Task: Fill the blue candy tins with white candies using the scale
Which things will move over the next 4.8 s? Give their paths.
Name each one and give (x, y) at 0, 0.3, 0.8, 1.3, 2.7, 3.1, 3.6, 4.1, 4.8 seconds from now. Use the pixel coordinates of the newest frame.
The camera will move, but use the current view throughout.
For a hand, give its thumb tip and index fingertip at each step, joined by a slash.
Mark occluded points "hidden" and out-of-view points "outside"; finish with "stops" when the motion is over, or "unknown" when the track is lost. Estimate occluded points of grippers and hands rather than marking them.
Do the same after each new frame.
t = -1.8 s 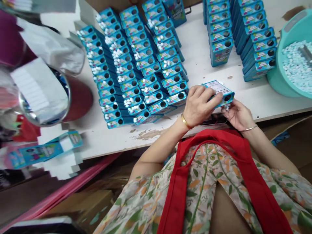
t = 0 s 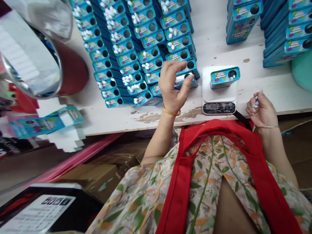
blue candy tin: (225, 77) (225, 77) (226, 76) (249, 32) (248, 27) stops
blue candy tin: outside outside outside outside (227, 77) stops
handful of white candies: (256, 103) (256, 103) hidden hidden (254, 104) (257, 101) (256, 68) hidden hidden
left hand: (192, 76)/(189, 67) (196, 78)/(195, 66) (227, 85)/(225, 65) (249, 33)/(249, 17) (228, 84)/(227, 67) (192, 104)/(191, 101) (194, 106)/(194, 106) (195, 107)/(196, 107) (187, 109)/(189, 107)
right hand: (259, 89)/(255, 96) (256, 90)/(254, 97) (253, 62)/(249, 78) (264, 83)/(260, 91) (256, 91)/(253, 96) (250, 100)/(252, 98) (240, 75)/(240, 74) (232, 77)/(227, 68) unknown

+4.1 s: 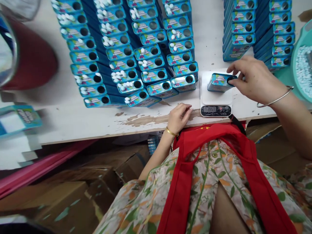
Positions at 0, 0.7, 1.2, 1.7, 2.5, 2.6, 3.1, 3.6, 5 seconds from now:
left hand: (192, 109)/(192, 109) (184, 110)/(185, 109) (184, 115)/(185, 115) (184, 114)/(185, 114) (184, 114)/(185, 114) (185, 114)/(185, 114) (186, 114)/(185, 113) (186, 114)/(186, 113) (198, 86)/(192, 77)

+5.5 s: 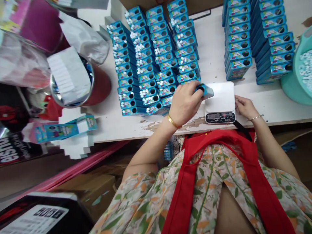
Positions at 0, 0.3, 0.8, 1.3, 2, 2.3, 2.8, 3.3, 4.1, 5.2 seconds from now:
blue candy tin: (203, 92) (222, 90) stops
handful of white candies: hidden hidden hidden hidden hidden hidden (303, 77) (290, 66) hidden hidden
left hand: (204, 97)/(202, 97) (222, 93)/(224, 92) (198, 109)/(196, 106) (194, 123)/(192, 118) (230, 107)/(231, 88) (214, 106)/(219, 92) (191, 112)/(192, 104) (191, 121)/(191, 117) stops
right hand: (233, 101)/(231, 99) (231, 100)/(231, 98) (244, 102)/(246, 102) (228, 86)/(227, 84) outside (282, 81)/(293, 65) (300, 74)/(302, 72) (283, 64)/(286, 62) (226, 85)/(226, 84) (221, 81)/(223, 83)

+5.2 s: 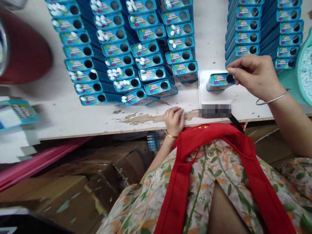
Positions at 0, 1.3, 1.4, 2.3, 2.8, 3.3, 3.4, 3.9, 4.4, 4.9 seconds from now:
handful of white candies: hidden hidden hidden hidden (240, 75) (255, 76) (253, 79) (239, 72) hidden hidden

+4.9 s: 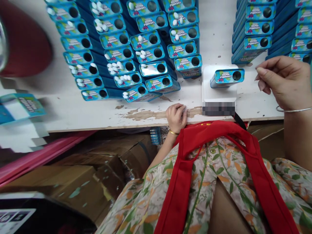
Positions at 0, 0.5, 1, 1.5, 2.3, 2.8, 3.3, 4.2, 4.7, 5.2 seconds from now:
blue candy tin: (229, 77) (229, 77) (247, 75) (269, 59) (265, 62) stops
blue candy tin: (188, 64) (188, 64) (188, 64) (188, 64) (197, 64) (218, 78) (213, 81) stops
left hand: (185, 111)/(186, 108) (186, 111)/(185, 107) (246, 84)/(246, 66) (254, 68)/(258, 53) (199, 71)/(198, 71) (222, 86)/(220, 78) (196, 118)/(186, 101) (185, 113)/(181, 104) stops
right hand: (255, 71)/(257, 71) (245, 65)/(247, 55) (257, 99)/(255, 98) (244, 95)/(241, 91) (224, 92)/(220, 83) (234, 91)/(235, 90) (240, 95)/(243, 96) outside outside unknown

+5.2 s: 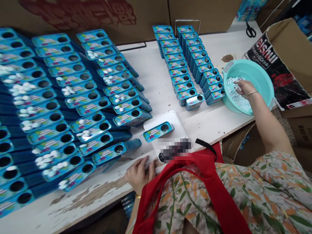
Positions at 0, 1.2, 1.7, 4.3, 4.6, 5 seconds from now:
blue candy tin: (158, 131) (158, 131) (158, 131) (158, 131) (158, 131) (170, 133)
handful of white candies: hidden (169, 122) (185, 113) hidden hidden (184, 135)
left hand: (152, 161)/(149, 156) (154, 158)/(153, 154) (153, 159)/(152, 154) (155, 158)/(151, 152) (170, 141)/(151, 125) (169, 135)/(170, 128)

